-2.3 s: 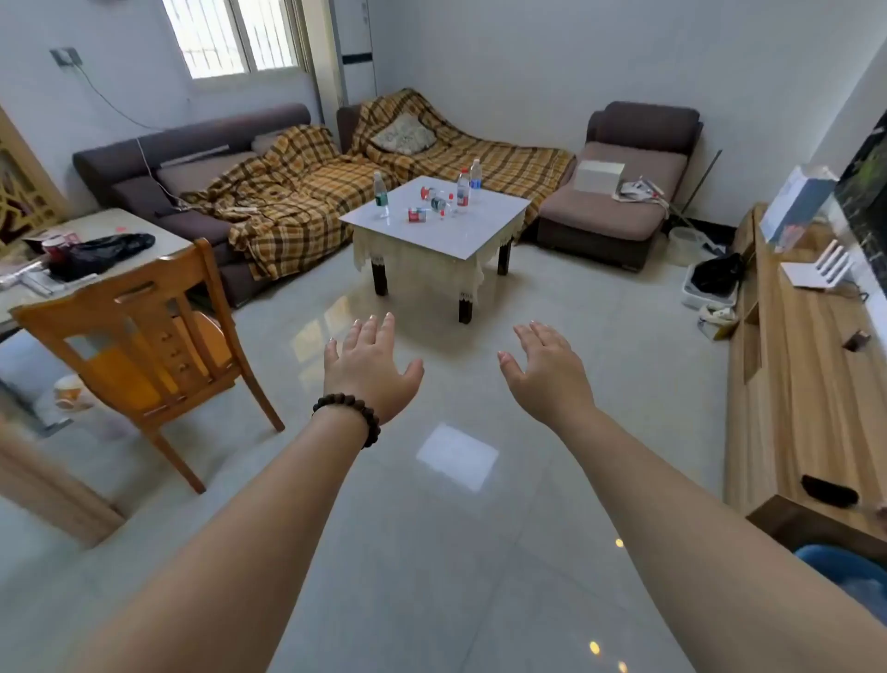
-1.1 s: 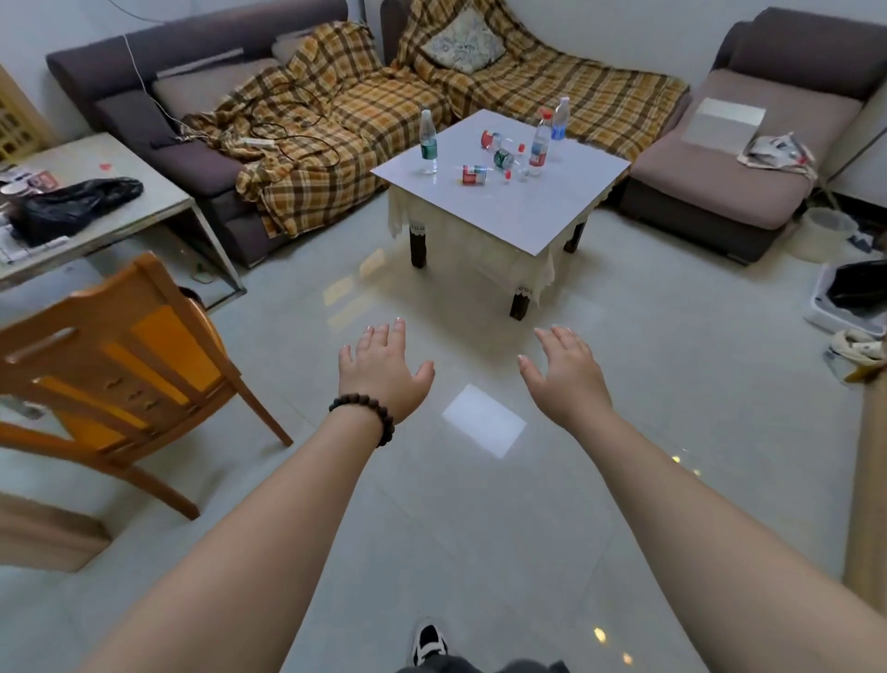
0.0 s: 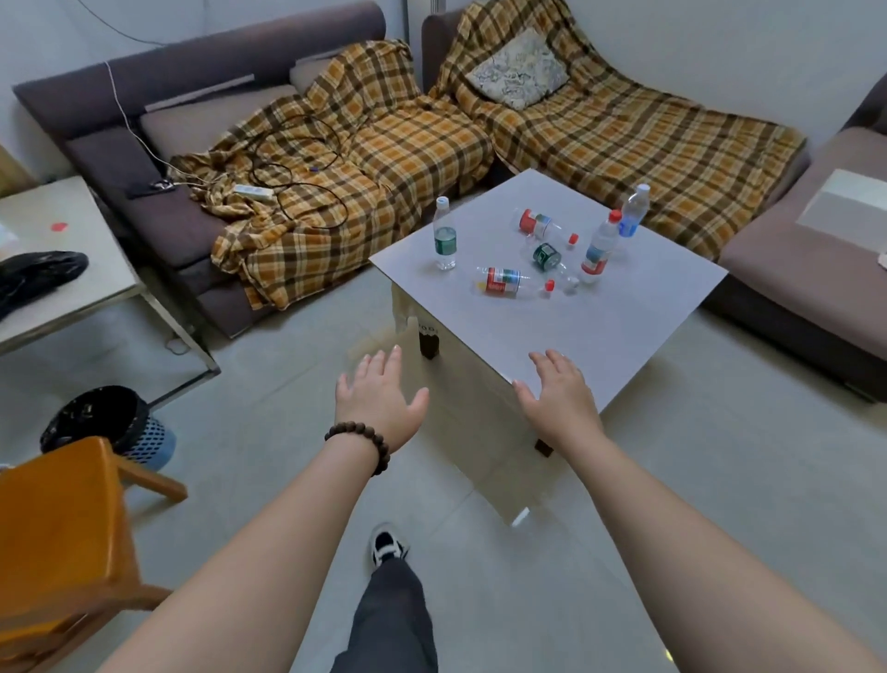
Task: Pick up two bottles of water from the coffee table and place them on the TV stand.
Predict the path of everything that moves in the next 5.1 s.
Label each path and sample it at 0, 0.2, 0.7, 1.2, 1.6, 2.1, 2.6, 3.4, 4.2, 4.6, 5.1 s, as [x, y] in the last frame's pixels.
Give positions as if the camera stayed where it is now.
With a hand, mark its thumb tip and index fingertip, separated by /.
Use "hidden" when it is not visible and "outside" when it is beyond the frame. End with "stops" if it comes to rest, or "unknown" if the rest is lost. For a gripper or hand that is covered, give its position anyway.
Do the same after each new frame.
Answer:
green-label water bottle with white cap: [445, 236] [445, 236] [445, 236] [445, 236] [445, 236] [445, 233] [464, 230] [510, 183] [595, 268] [681, 408] outside
red-label water bottle with red cap: [511, 283] [511, 283] [511, 283] [511, 283] [511, 283] [511, 283] [507, 282] [553, 201] [587, 313] [658, 479] outside
left hand: [421, 384]/[393, 342] [413, 322]/[391, 289] [406, 214]/[395, 193] [434, 210]/[427, 191] [441, 212]/[422, 194] [455, 234]/[447, 223] [470, 232]/[467, 220] [514, 186]/[515, 171] [586, 267]/[612, 262] [674, 415]/[706, 404] outside
right hand: [519, 377]/[534, 351] [491, 325]/[505, 305] [465, 239]/[483, 231] [488, 231]/[506, 228] [492, 233]/[507, 230] [491, 255]/[506, 253] [519, 258]/[541, 288] [540, 197]/[578, 188] [580, 295]/[625, 315] [656, 449]/[719, 511] outside

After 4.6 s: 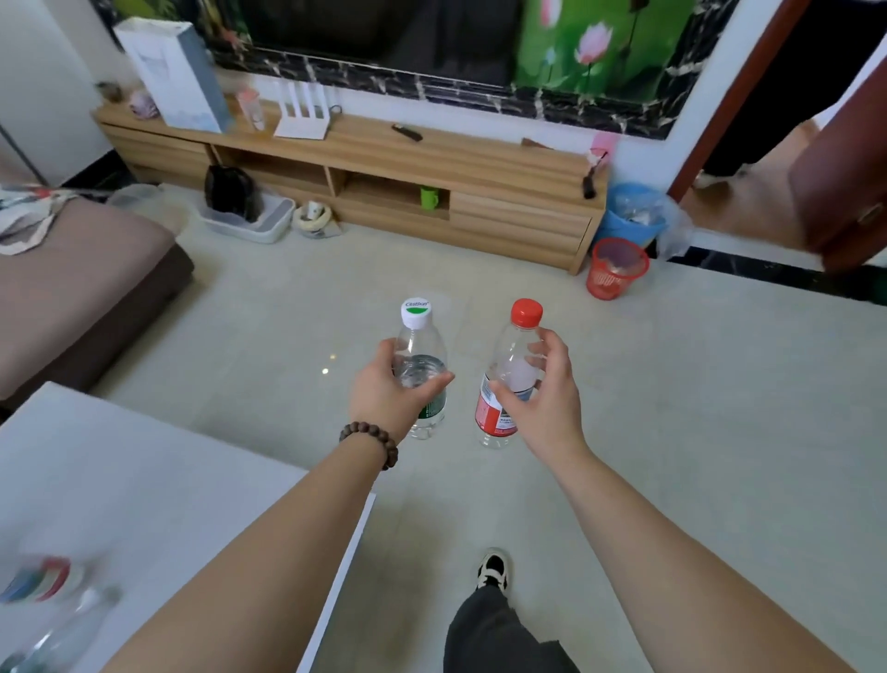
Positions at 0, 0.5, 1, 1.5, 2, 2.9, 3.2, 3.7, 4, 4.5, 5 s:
green-label water bottle with white cap: [420, 369] [498, 229] [486, 125] [503, 79] [530, 50] [519, 116] [517, 123] [517, 123] stops
red-label water bottle with red cap: [510, 375] [564, 237] [537, 132] [544, 79] [567, 61] [545, 120] [538, 128] [534, 124] stops
left hand: [451, 370]/[412, 349] [523, 230]/[490, 218] [505, 125]/[481, 124] [518, 79]/[499, 75] [543, 52]/[525, 50] [529, 118]/[515, 111] [526, 125]/[513, 119] [525, 125]/[514, 118] [526, 123]/[514, 117] [523, 120]/[505, 115] [507, 81]/[497, 77]
right hand: [490, 380]/[533, 327] [550, 239]/[586, 200] [525, 132]/[555, 105] [535, 79]/[561, 55] [560, 59]/[579, 42] [538, 123]/[555, 107] [532, 132]/[546, 116] [528, 127]/[542, 111] [527, 127]/[541, 112] [529, 124]/[546, 113] [537, 75]/[544, 76]

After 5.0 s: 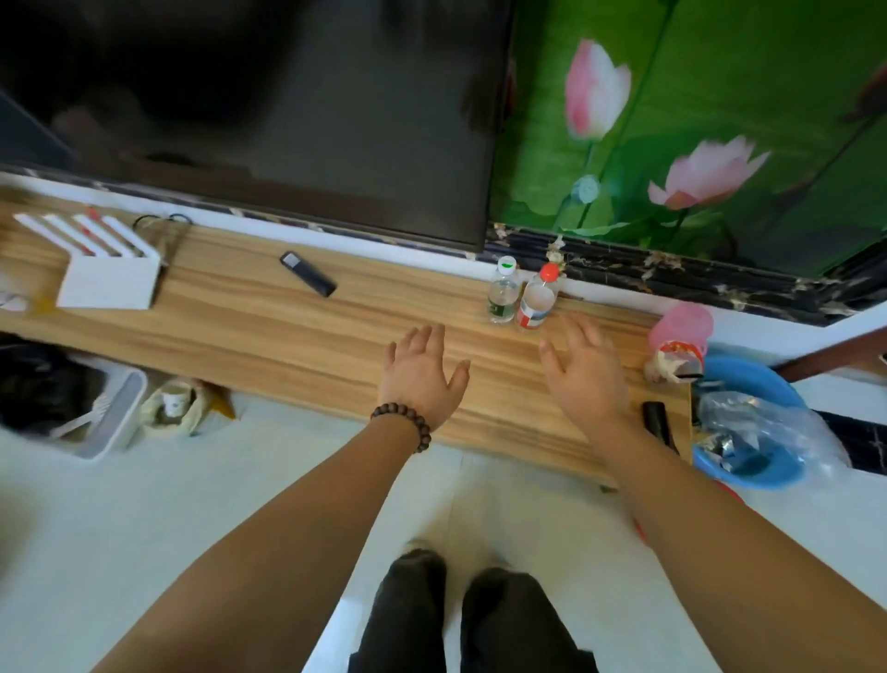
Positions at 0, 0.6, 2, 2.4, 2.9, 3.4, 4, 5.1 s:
left hand: [464, 357]/[437, 318] [233, 591]/[149, 551] unknown
right hand: [545, 338]/[564, 314] [385, 498]/[387, 428] unknown

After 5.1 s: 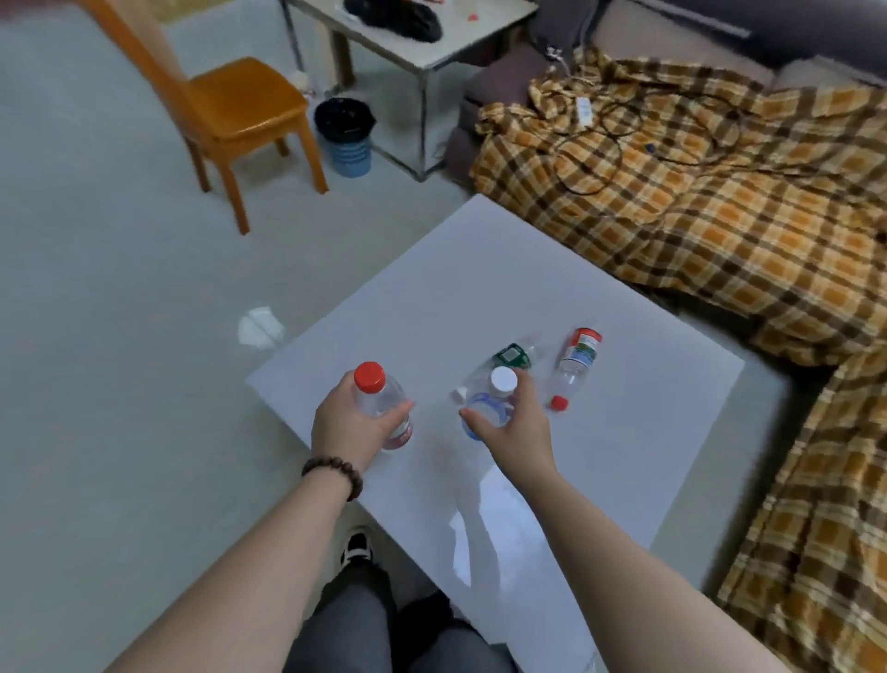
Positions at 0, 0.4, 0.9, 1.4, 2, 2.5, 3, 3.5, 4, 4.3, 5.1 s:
red-label water bottle with red cap: [384, 407] [152, 501] outside outside outside outside hidden outside outside outside outside
blue-label water bottle with white cap: [489, 407] [264, 420] outside outside outside outside outside outside outside outside outside
left hand: [411, 401]/[382, 385] [176, 474]/[131, 484] outside outside outside outside unknown
right hand: [461, 412]/[494, 377] [238, 446]/[252, 393] outside outside outside outside outside outside outside outside outside

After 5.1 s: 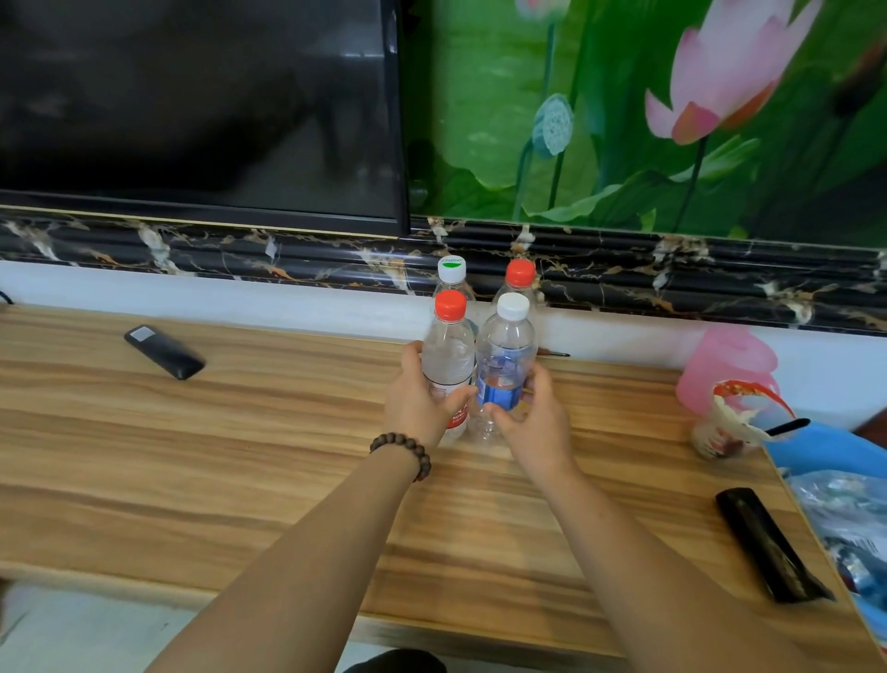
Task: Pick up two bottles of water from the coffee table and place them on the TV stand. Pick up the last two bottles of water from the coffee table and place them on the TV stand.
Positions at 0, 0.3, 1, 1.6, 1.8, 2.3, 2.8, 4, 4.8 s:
left hand: [475, 388]/[430, 350] [482, 388]/[427, 345] [363, 274]/[228, 181] unknown
right hand: [486, 409]/[511, 369] [476, 408]/[520, 355] [521, 299]/[556, 227] unknown

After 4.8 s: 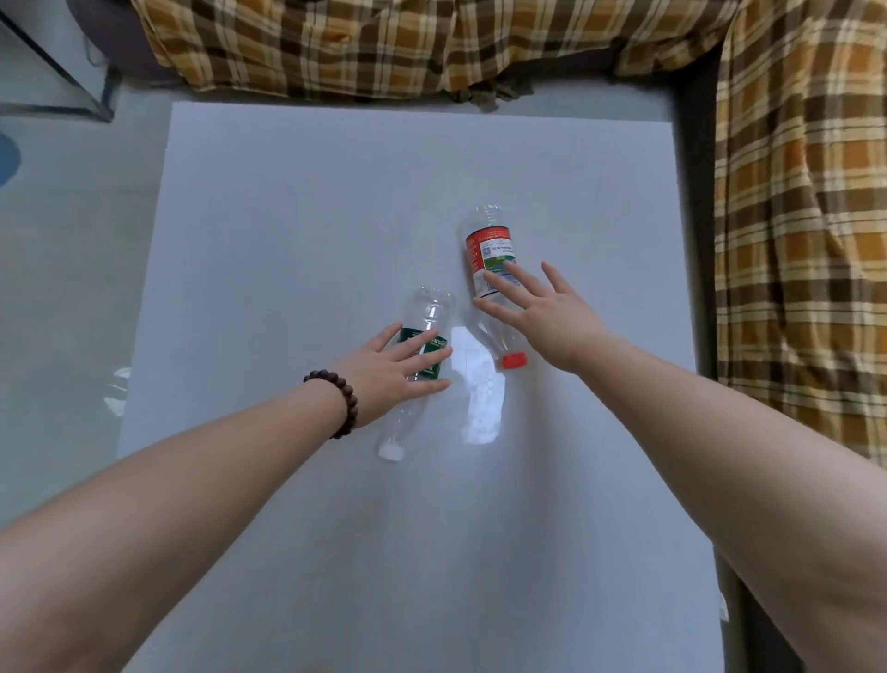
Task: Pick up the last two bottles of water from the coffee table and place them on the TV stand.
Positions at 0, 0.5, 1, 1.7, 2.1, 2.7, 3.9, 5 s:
green-label water bottle with white cap: [419, 364] [384, 376] [410, 394] [535, 517] outside outside hidden hidden
red-label water bottle with red cap: [493, 278] [528, 309] [534, 376] [752, 541] outside outside hidden hidden
left hand: [387, 378]/[453, 372] [422, 401]/[400, 342] [444, 413]/[401, 378] [662, 567]/[521, 439] outside outside unknown
right hand: [539, 323]/[476, 288] [510, 348]/[512, 299] [499, 390]/[527, 352] [781, 578]/[861, 488] outside unknown

